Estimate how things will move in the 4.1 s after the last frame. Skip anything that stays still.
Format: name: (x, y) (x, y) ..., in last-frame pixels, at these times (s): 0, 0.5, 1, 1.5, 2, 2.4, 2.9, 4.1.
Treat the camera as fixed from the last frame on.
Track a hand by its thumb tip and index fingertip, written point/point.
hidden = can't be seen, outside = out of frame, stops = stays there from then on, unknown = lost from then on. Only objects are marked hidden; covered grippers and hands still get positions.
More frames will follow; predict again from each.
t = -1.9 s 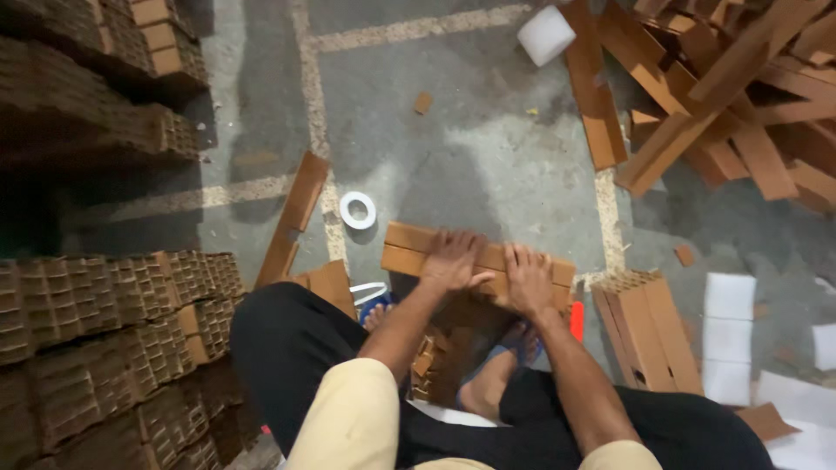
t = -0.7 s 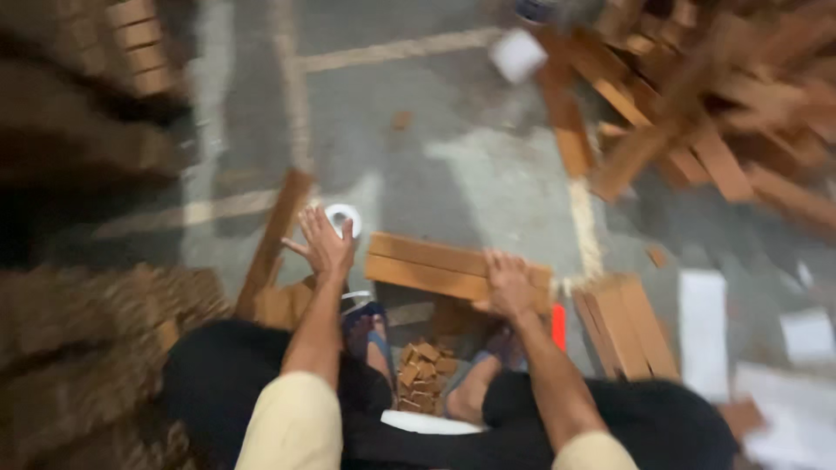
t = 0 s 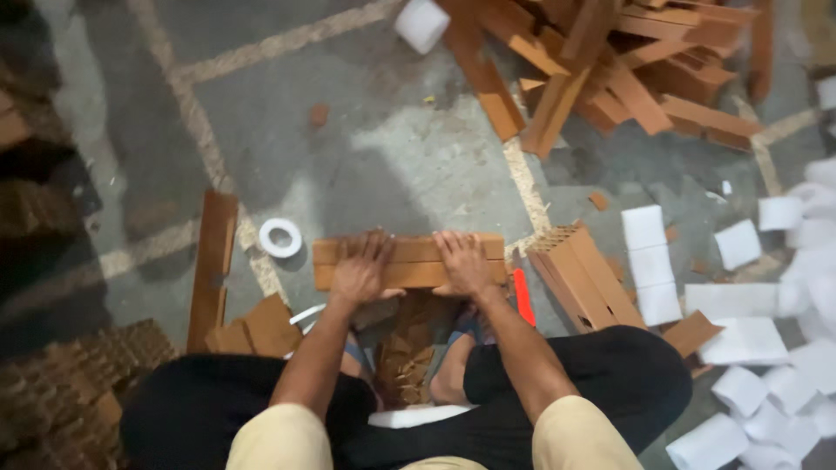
left hand: (404, 295)/(391, 235) (398, 300)/(390, 243) (391, 272)/(386, 233) (393, 272)/(392, 240) (400, 297)/(389, 241) (394, 295)/(384, 241) (391, 249)/(365, 223) (416, 222)/(404, 218)
right hand: (437, 292)/(437, 232) (435, 296)/(436, 236) (354, 261)/(376, 220) (385, 264)/(404, 230) (474, 242)/(488, 217) (389, 272)/(404, 240) (495, 236)/(503, 236) (424, 219)/(433, 197)

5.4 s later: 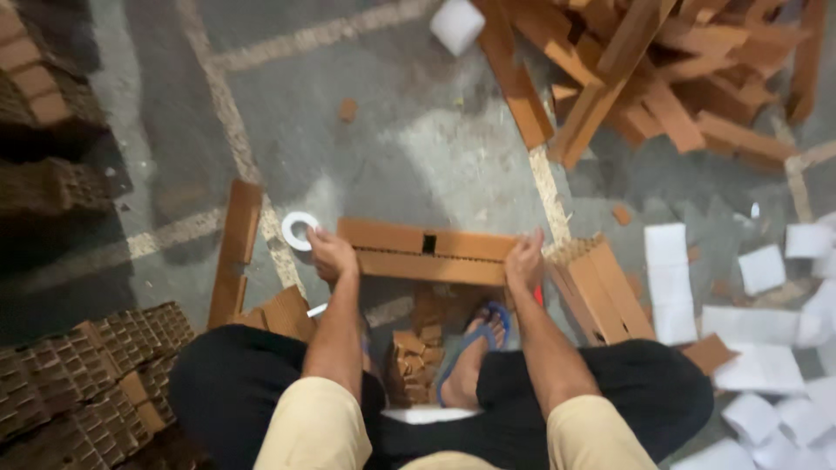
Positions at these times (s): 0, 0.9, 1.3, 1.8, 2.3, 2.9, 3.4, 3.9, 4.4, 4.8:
bundle of brown cardboard angle strips: (428, 253) (424, 253) (423, 250) (412, 250) (424, 286) (418, 252) (411, 248) (422, 250) stops
left hand: (318, 229)/(309, 228) (449, 264)/(448, 230) outside outside (451, 244)/(446, 203) (432, 243)/(404, 195) (421, 282)/(428, 225) (422, 280)/(430, 225) (451, 259)/(435, 221) (385, 242)/(370, 210)
right hand: (523, 235)/(539, 227) (508, 249)/(529, 236) (498, 262)/(519, 240) (514, 232)/(529, 218) (472, 292)/(430, 259) (419, 275)/(438, 225) (471, 287)/(478, 230) (449, 283)/(457, 222) (452, 288)/(458, 232) (451, 291)/(460, 232)

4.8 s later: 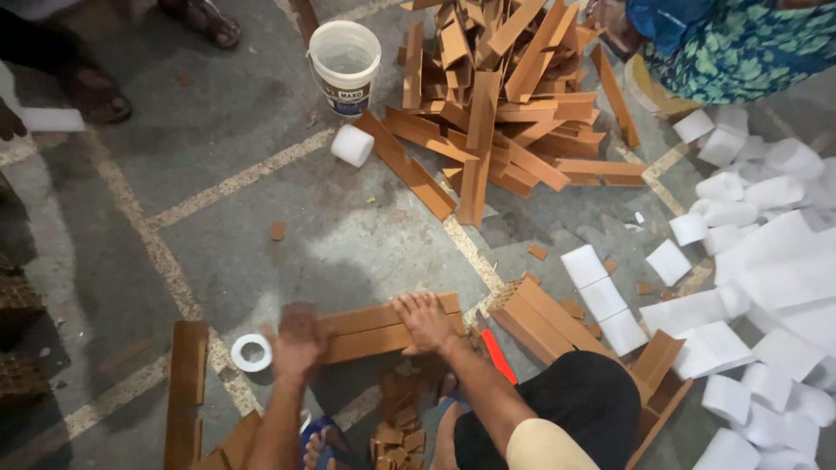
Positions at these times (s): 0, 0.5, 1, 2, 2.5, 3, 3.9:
left hand: (331, 329)/(309, 303) (390, 308)/(377, 286) (354, 320)/(337, 299) (346, 335)/(317, 303) (363, 360)/(353, 304) stops

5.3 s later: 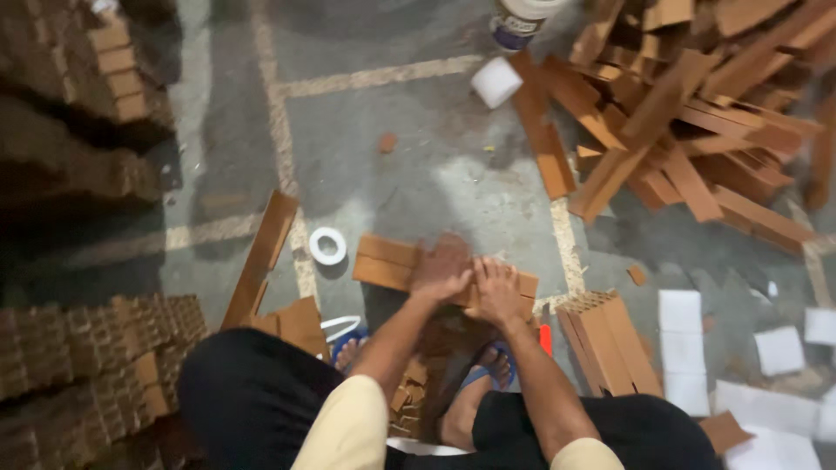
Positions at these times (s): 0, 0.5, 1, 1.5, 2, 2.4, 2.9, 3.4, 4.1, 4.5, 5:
bundle of brown cardboard angle strips: (445, 277) (450, 282) (441, 281) (450, 281) (448, 288) (448, 292) (447, 276) (446, 283) (451, 291) (451, 293) (449, 286)
left hand: (466, 273)/(461, 245) (407, 276)/(394, 233) (394, 266)/(379, 240) (357, 243)/(355, 242) (430, 267)/(418, 245) (454, 271)/(444, 256) (393, 252)/(363, 226) (353, 257)/(349, 262) (441, 319)/(446, 261) (437, 320)/(444, 267) (437, 311)/(444, 259)
right hand: (465, 310)/(477, 256) (467, 315)/(477, 258) (467, 287)/(487, 259) (560, 283)/(548, 279) (486, 271)/(506, 254) (461, 268)/(475, 250) (504, 271)/(520, 255) (543, 284)/(546, 285) (471, 321)/(479, 263) (467, 325)/(474, 268) (470, 316)/(475, 261)

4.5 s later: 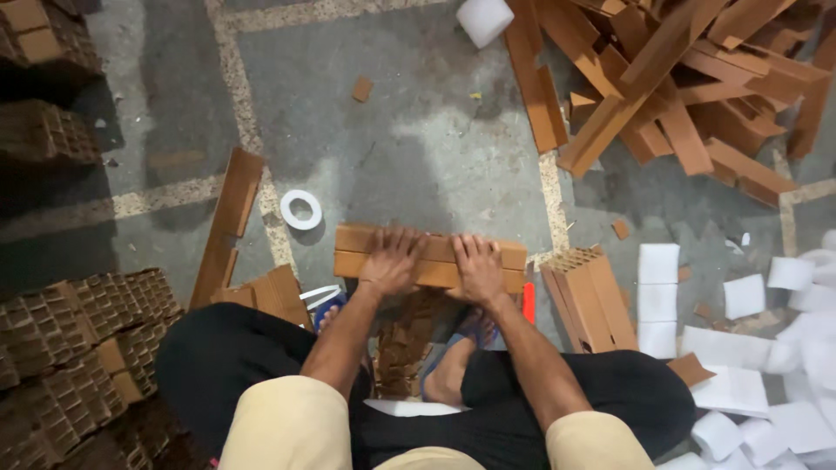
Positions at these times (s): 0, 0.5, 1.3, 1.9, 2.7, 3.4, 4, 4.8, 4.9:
left hand: (415, 287)/(423, 233) (415, 279)/(423, 226) (413, 230)/(400, 218) (437, 248)/(433, 228) (410, 278)/(402, 220) (431, 261)/(411, 227) (464, 262)/(442, 235) (409, 284)/(418, 231) (411, 282)/(425, 230)
right hand: (446, 291)/(455, 234) (449, 284)/(456, 229) (447, 229)/(454, 220) (440, 233)/(450, 217) (475, 281)/(488, 222) (475, 286)/(479, 229) (460, 287)/(467, 234) stops

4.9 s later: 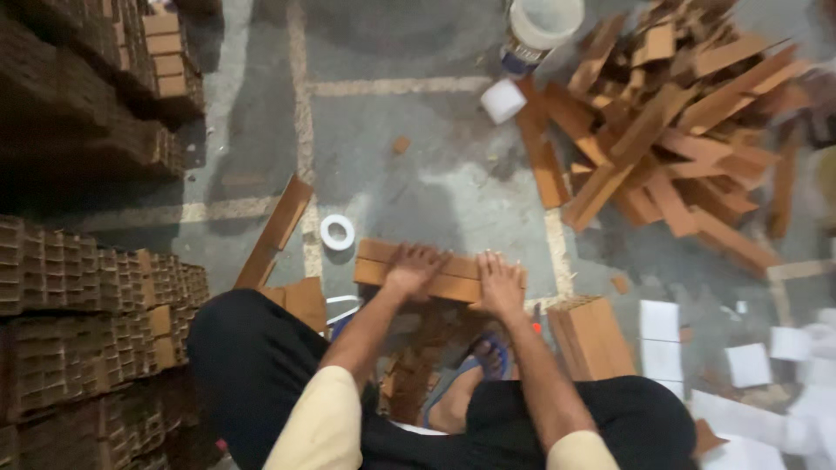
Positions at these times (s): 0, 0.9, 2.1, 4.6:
bundle of brown cardboard angle strips: (440, 273) (512, 113) outside hidden
left hand: (429, 297)/(447, 249) (442, 220)/(464, 183) outside unknown
right hand: (470, 304)/(481, 251) (505, 244)/(516, 216) outside (427, 277)/(430, 238)

